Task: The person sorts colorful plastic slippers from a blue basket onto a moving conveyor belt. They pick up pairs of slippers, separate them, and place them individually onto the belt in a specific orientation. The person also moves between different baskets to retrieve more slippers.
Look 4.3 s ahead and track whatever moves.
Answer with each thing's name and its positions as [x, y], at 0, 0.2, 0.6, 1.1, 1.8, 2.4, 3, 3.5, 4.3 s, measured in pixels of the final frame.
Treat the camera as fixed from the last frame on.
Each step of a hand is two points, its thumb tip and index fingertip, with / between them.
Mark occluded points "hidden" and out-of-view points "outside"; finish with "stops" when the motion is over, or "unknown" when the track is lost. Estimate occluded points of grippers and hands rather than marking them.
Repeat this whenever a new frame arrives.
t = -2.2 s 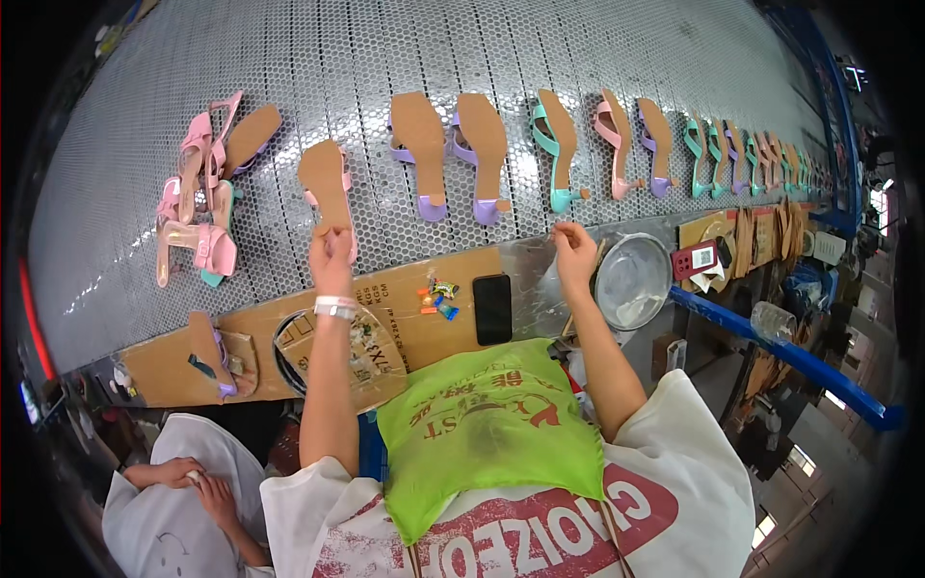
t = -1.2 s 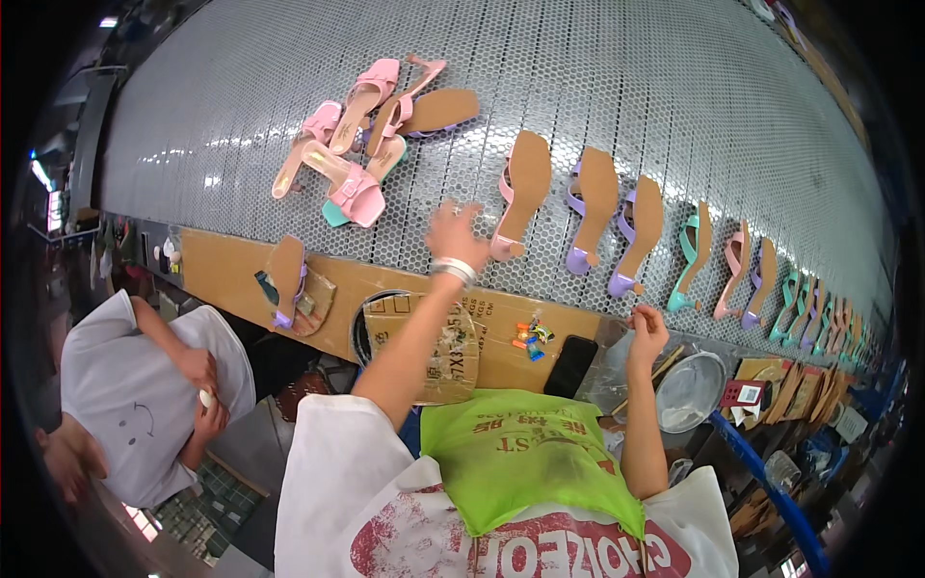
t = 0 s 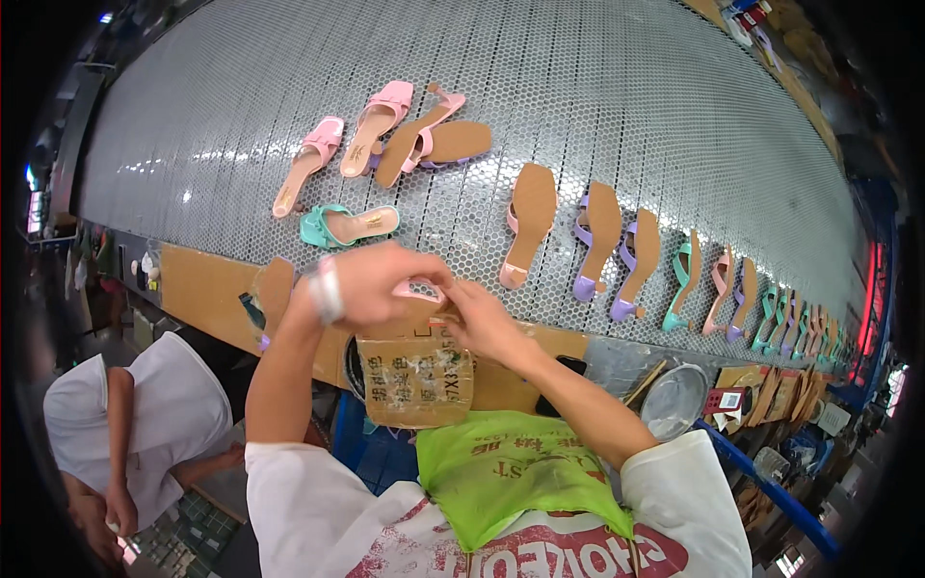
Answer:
pink heeled sandal: [419, 293] [435, 267] [452, 224] [460, 212] [456, 211] stops
mint green heeled sandal: [348, 225] [348, 225] [348, 225] [348, 225] [330, 217] [337, 214] [383, 207] [376, 209] [376, 209]
purple heeled sandal: [442, 144] [442, 144] [442, 144] [376, 132] [359, 133] [359, 133] [359, 133] [365, 130] [302, 152]
pink heeled sandal: [413, 139] [413, 139] [419, 124] [352, 115] [315, 131] stops
pink sandal with bow: [376, 127] [376, 127] [376, 127] [317, 123] [309, 126] stops
left hand: [419, 306]/[449, 279] [435, 219]/[448, 195] [423, 168]/[439, 143] [349, 157]/[360, 129] [335, 228]/[325, 208] [330, 246]/[327, 237] [377, 265]/[375, 246] [368, 159]/[375, 121] [306, 180]/[292, 135]
right hand: [454, 319]/[442, 281] [464, 313]/[454, 290] [446, 267]/[445, 256] [441, 256]/[471, 236] [453, 271]/[478, 239] [486, 331]/[489, 314] [520, 367]/[523, 359] [522, 381]/[524, 373] [515, 368]/[514, 363]

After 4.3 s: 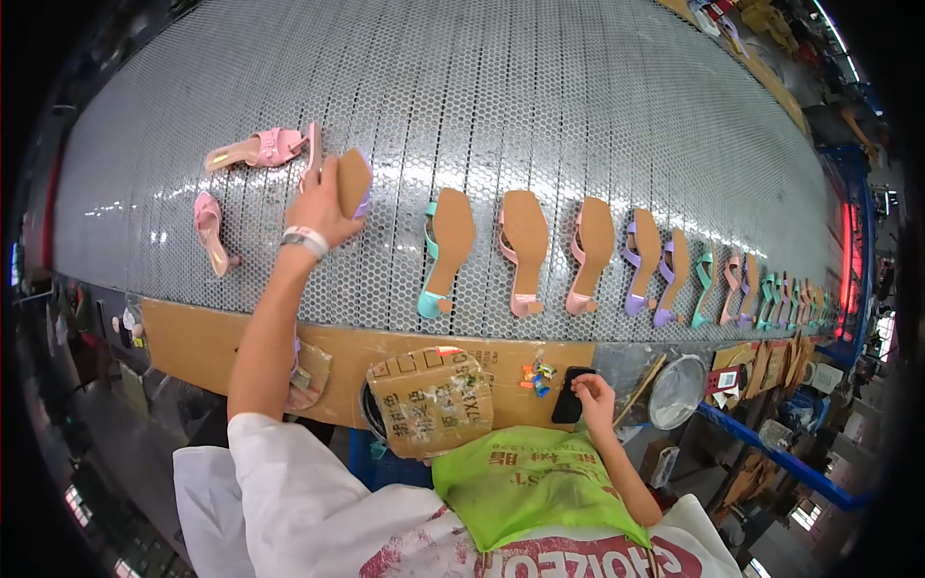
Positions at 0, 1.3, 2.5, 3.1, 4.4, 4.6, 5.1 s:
purple heeled sandal: [353, 185] [357, 236] [369, 237] stops
pink heeled sandal: [311, 156] [311, 156] [290, 197] [310, 219] [303, 223] [303, 225] [313, 229]
left hand: [351, 218]/[329, 164] [356, 267]/[344, 257] [315, 237]/[293, 207] [306, 267]/[301, 236] [312, 256]/[292, 215] [312, 257]/[290, 218] [316, 318]/[308, 304]
right hand: [580, 385]/[578, 381] [569, 393]/[567, 389] [560, 401]/[557, 397] [545, 388]/[543, 385] [534, 389]/[532, 385] [535, 394]/[532, 389] [521, 395]/[520, 390]

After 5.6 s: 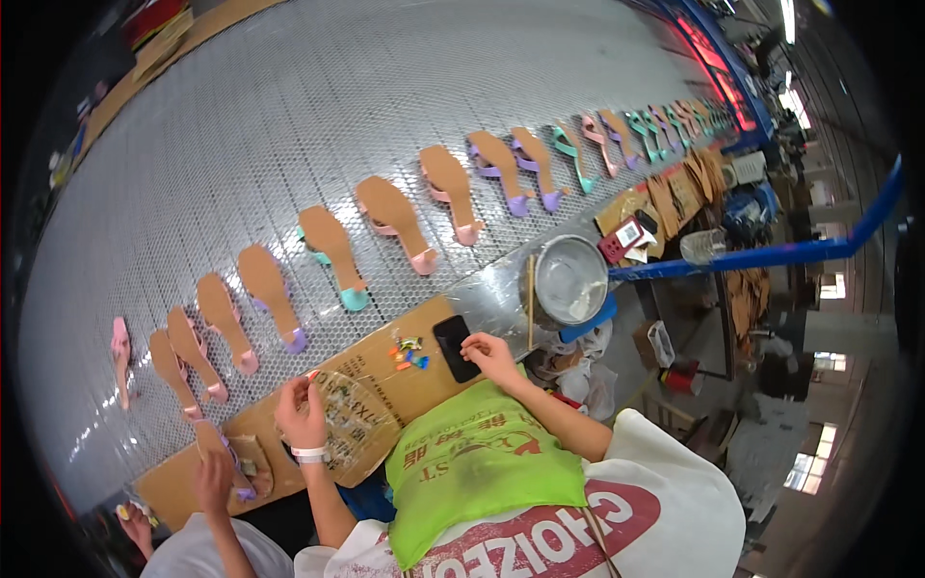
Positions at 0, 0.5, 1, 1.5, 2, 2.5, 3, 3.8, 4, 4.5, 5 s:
left hand: [312, 386]/[307, 380] [405, 416]/[401, 413] [460, 386]/[455, 383] [453, 366]/[448, 361] [436, 368]/[427, 358] [424, 371]/[419, 360] [439, 372]/[435, 365] [517, 484]/[516, 482] [529, 464]/[524, 463] [553, 445]/[553, 441] [558, 415]/[555, 415]
right hand: [470, 348]/[466, 345] [506, 334]/[500, 331] [542, 318]/[536, 316] [540, 316]/[535, 312] [537, 318]/[532, 312] [539, 326]/[534, 320] [548, 326]/[544, 321] [508, 368]/[503, 368] [494, 404]/[490, 406] [502, 461]/[499, 464] [500, 484]/[499, 486]

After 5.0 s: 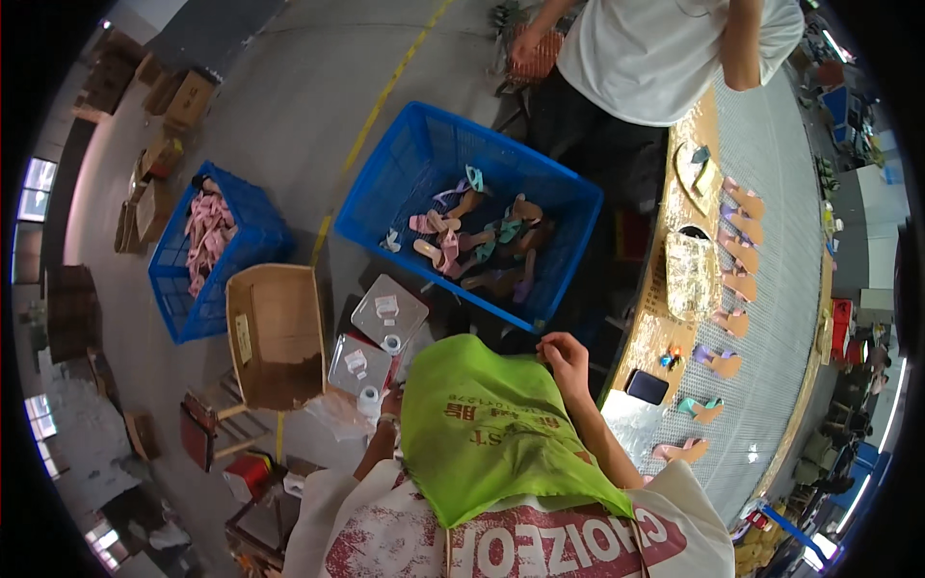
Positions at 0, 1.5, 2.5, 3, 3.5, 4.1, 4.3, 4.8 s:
left hand: [406, 395]/[401, 390] [389, 338]/[390, 335] [385, 368]/[383, 363] [386, 351]/[384, 345] [382, 350]/[382, 345] [393, 372]/[391, 365] [387, 384]/[384, 377] [392, 390]/[390, 384]
right hand: [548, 345]/[544, 341] [550, 352]/[548, 348] outside outside [557, 401]/[547, 404] [561, 360]/[554, 368] [560, 374]/[555, 374] [550, 377]/[547, 376]

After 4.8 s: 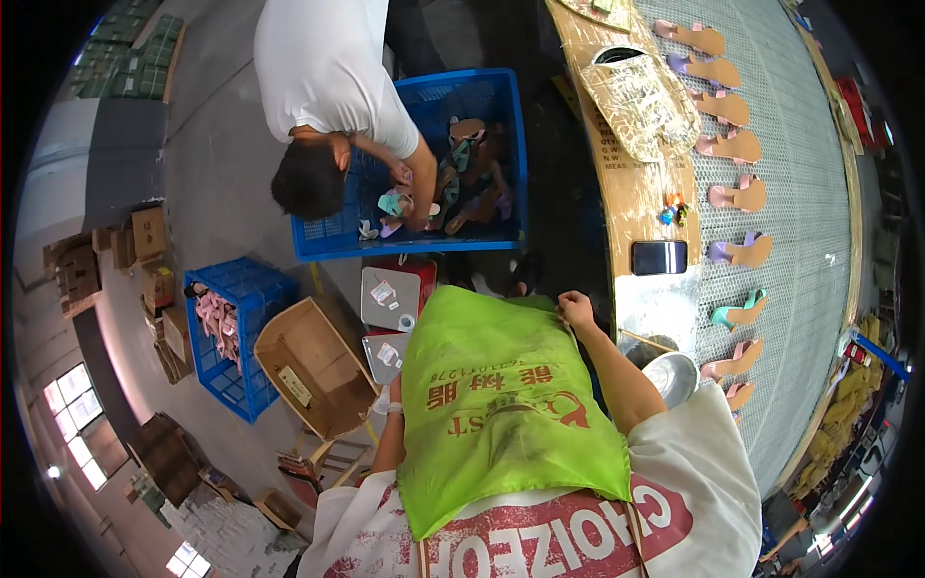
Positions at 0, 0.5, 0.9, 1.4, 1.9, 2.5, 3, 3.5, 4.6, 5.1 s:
large blue plastic basket: [410, 166] [410, 166] [410, 166] [421, 185] [426, 187] [421, 187] [413, 173] stops
left hand: [415, 375]/[413, 370] [395, 339]/[396, 334] [373, 288]/[375, 285] [329, 265]/[317, 266] [321, 263]/[306, 264] [340, 254]/[335, 249] [388, 285]/[388, 279] [438, 334]/[437, 330] [414, 315]/[413, 313] [407, 314]/[406, 311]
right hand: [562, 299]/[559, 299] [555, 314]/[553, 313] [535, 331]/[535, 331] [527, 328]/[529, 328] [515, 332]/[517, 331] [513, 338]/[511, 339] [519, 342]/[517, 342] [538, 320]/[537, 321] [542, 297]/[541, 298] [515, 296]/[514, 296]

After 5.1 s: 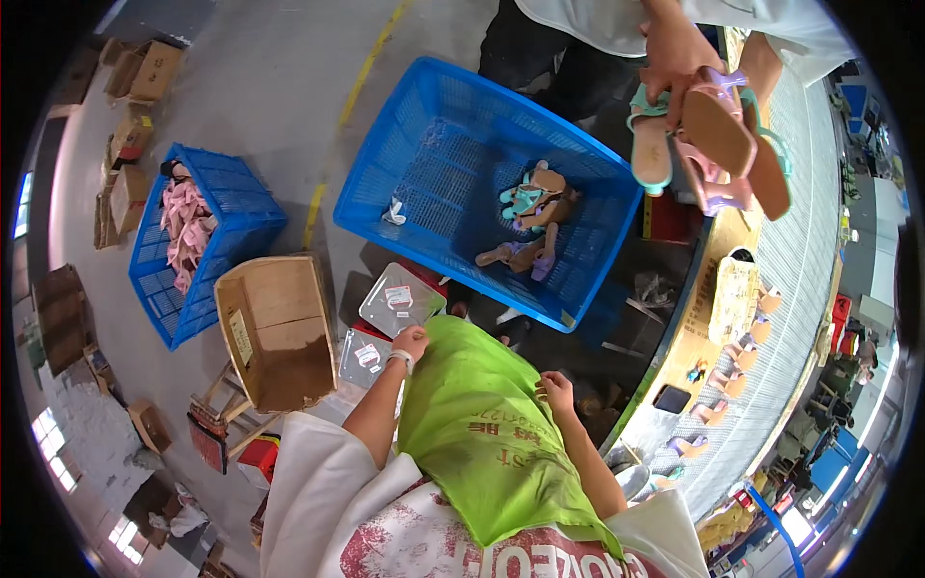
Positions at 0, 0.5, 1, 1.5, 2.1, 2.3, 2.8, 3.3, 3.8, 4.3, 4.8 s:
left hand: [426, 340]/[424, 334] [430, 330]/[428, 323] [483, 275]/[481, 268] [514, 263]/[496, 244] [523, 270]/[511, 252] [522, 271]/[512, 258] [495, 256]/[493, 247] [520, 204]/[521, 193] [534, 207]/[531, 178] [533, 203]/[532, 179] [526, 208]/[523, 186]
right hand: [544, 379]/[541, 377] [549, 365]/[546, 364] [566, 303]/[562, 303] [548, 254]/[553, 250] [546, 246]/[555, 245] [549, 242]/[555, 245] [561, 242]/[565, 248] [570, 222]/[563, 222] [563, 227]/[553, 222] [562, 220]/[548, 215] [557, 222]/[546, 215]

